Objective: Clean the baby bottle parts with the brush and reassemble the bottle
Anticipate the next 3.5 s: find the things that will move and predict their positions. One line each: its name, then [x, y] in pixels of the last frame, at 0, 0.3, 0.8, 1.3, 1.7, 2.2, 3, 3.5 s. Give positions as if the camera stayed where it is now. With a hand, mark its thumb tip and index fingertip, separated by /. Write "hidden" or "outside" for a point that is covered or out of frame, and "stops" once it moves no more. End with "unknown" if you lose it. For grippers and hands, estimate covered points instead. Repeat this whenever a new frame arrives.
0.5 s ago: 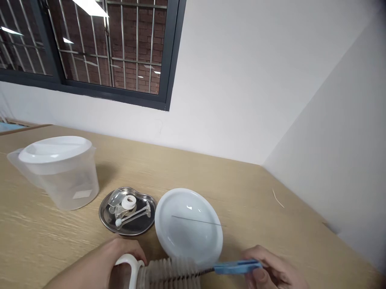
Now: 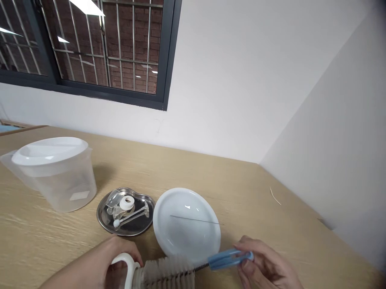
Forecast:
clear baby bottle with white handles: [123, 275] [122, 282] outside [121, 287] outside [124, 288] [139, 280] outside
bottle brush with blue handle: hidden [205, 274] [201, 260] [197, 268] [200, 268] [214, 253] [230, 205] [221, 212]

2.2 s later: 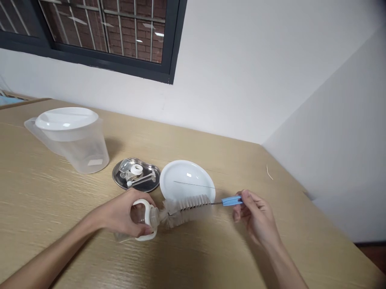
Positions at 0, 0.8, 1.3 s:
clear baby bottle with white handles: [139, 221] [151, 216] [160, 229]
bottle brush with blue handle: [208, 205] [226, 175] [217, 180]
left hand: [146, 230]/[152, 208] [148, 245]/[158, 200] [154, 261]/[165, 205]
right hand: [242, 190]/[237, 198] [236, 186]/[236, 184] [223, 196]/[223, 195]

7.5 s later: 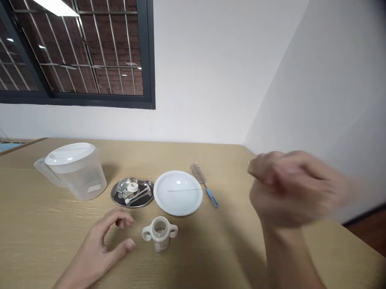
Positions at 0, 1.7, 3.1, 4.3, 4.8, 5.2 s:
weighted straw with clear disc: [139, 195] [139, 195] hidden [150, 213] [157, 223] [160, 226]
left hand: [133, 233]/[129, 224] [123, 183]/[122, 181] unknown
right hand: [258, 162]/[261, 180] [220, 188]/[223, 195] [225, 184]/[230, 196] [223, 184]/[228, 197] [220, 186]/[224, 198] [217, 187]/[222, 198]

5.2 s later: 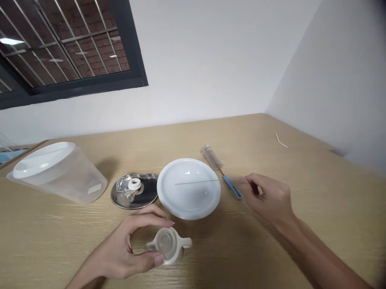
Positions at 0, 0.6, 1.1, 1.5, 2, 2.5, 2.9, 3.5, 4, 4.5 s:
weighted straw with clear disc: [166, 242] [169, 250] stops
white collar ring with nipple: [134, 185] [134, 185] [134, 185] [133, 186] [132, 184] [141, 185] [142, 186] [141, 185] [139, 185] [136, 183]
clear plastic bottle cap: [124, 190] [124, 190] [118, 195] [115, 197] [115, 192] [122, 191] hidden hidden hidden hidden
left hand: [160, 261]/[172, 227] [124, 183]/[124, 186] [128, 197]/[127, 189] [125, 198]/[127, 193] [128, 190]/[126, 186] [130, 190]/[132, 182] [138, 189]/[144, 180] [142, 184]/[144, 178] [142, 187]/[141, 182] [139, 183]/[139, 181]

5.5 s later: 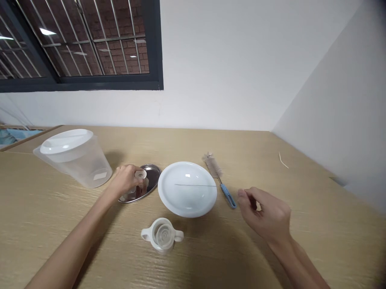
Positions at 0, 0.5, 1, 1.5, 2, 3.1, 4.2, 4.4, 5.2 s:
white collar ring with nipple: [141, 176] [143, 180] [142, 193] [144, 190] [147, 190] [147, 197] stops
left hand: [142, 178]/[145, 176] [142, 187]/[145, 167] [140, 202]/[144, 176] [144, 195]/[144, 173] [147, 200]/[146, 177] [149, 207]/[145, 180] [148, 213]/[142, 191] [148, 211]/[143, 189] [149, 216]/[132, 189]
right hand: [241, 191]/[247, 206] [237, 193]/[244, 209] [230, 192]/[235, 205] [226, 193]/[229, 203] [217, 193]/[213, 191] [155, 204]/[149, 209] [154, 205]/[150, 197] [155, 205]/[152, 196] [154, 200]/[155, 195]

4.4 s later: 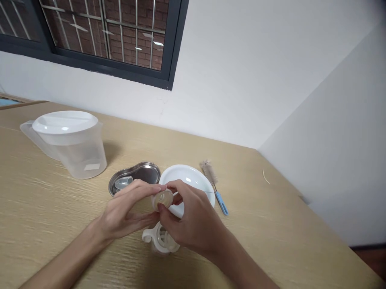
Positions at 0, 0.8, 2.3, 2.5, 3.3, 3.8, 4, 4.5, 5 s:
left hand: [155, 211]/[162, 189] [158, 216]/[149, 187] [160, 222]/[154, 196] [161, 227]/[152, 194] [164, 226]/[155, 197] [162, 227]/[154, 200] [162, 222]/[150, 198] [164, 224]/[156, 204] [166, 223]/[157, 203]
right hand: [165, 206]/[162, 196] [169, 200]/[168, 195] [171, 205]/[168, 204] [171, 202]/[169, 204] [171, 209]/[168, 207] [185, 174]/[186, 200] [183, 176]/[178, 189] [168, 193]/[159, 200] [167, 193]/[161, 196]

